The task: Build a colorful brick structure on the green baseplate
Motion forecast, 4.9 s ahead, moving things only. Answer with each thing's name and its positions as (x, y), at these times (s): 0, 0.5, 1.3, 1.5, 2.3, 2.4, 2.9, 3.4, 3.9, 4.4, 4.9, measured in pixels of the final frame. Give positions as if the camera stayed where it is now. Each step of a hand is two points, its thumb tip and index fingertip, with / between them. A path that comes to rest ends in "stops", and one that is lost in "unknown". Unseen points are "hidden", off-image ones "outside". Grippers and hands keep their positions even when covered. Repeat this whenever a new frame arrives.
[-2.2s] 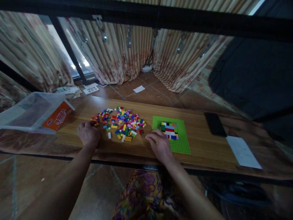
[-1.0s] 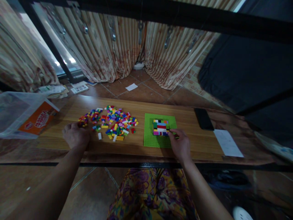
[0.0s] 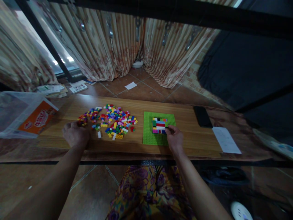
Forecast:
small pink brick: hidden hidden hidden (121, 125) (138, 139) (147, 141) (166, 132) stops
right hand: (166, 128)/(167, 126) (172, 128)/(170, 127) (129, 124)/(126, 125) (120, 124)/(119, 125) (139, 134)/(138, 134) (148, 137)/(148, 137) (168, 133)/(166, 132) (167, 132)/(166, 132) (168, 133)/(165, 133) (173, 135)/(170, 131) (157, 140)/(153, 137)

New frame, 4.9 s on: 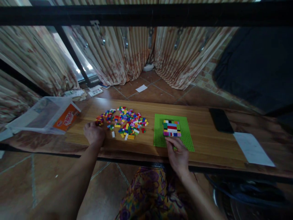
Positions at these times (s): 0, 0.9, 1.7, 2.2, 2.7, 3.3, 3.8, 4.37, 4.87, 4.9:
right hand: (168, 142)/(164, 139) (132, 138)/(131, 139) (139, 127)/(137, 127) (145, 128)/(140, 126) (175, 139)/(174, 135) (177, 135)/(174, 134) (181, 133)/(184, 128) (177, 131)/(182, 127) stops

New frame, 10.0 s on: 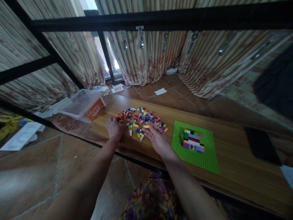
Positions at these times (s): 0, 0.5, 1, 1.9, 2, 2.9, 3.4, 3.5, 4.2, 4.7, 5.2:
yellow brick: (146, 126) (142, 125) (136, 125) stops
small orange brick: hidden hidden hidden hidden hidden (167, 146) (191, 145) stops
right hand: (149, 126)/(146, 124) (138, 127)/(139, 125) (140, 128)/(139, 128) (155, 129)/(154, 129) (155, 129)/(153, 129) (169, 148)/(165, 145) (194, 147)/(189, 144) (194, 146)/(189, 144) (193, 146)/(191, 143) (196, 147)/(195, 142) (197, 143)/(206, 138)

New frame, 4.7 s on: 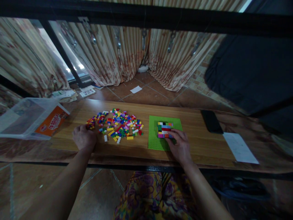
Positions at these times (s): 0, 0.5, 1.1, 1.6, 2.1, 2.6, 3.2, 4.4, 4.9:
small purple brick: hidden hidden hidden hidden hidden (124, 119) (164, 136) stops
right hand: (168, 137)/(167, 133) (168, 133)/(175, 127) (168, 134)/(173, 127) (148, 129)/(147, 123) (125, 115)/(121, 115) (123, 120)/(121, 120) (167, 138)/(166, 136) (164, 136)/(162, 133) (166, 138)/(163, 133)

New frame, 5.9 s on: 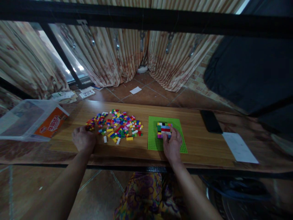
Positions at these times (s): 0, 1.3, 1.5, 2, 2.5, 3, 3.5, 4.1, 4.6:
small purple brick: hidden hidden hidden hidden hidden hidden (117, 127) (147, 146) (140, 139)
right hand: (165, 133)/(170, 126) (168, 144)/(169, 134) (160, 145)/(162, 134) (159, 146)/(162, 135) (148, 143)/(147, 135) (119, 124)/(118, 122) (116, 128)/(114, 124) (148, 146)/(146, 144) (140, 140)/(139, 137)

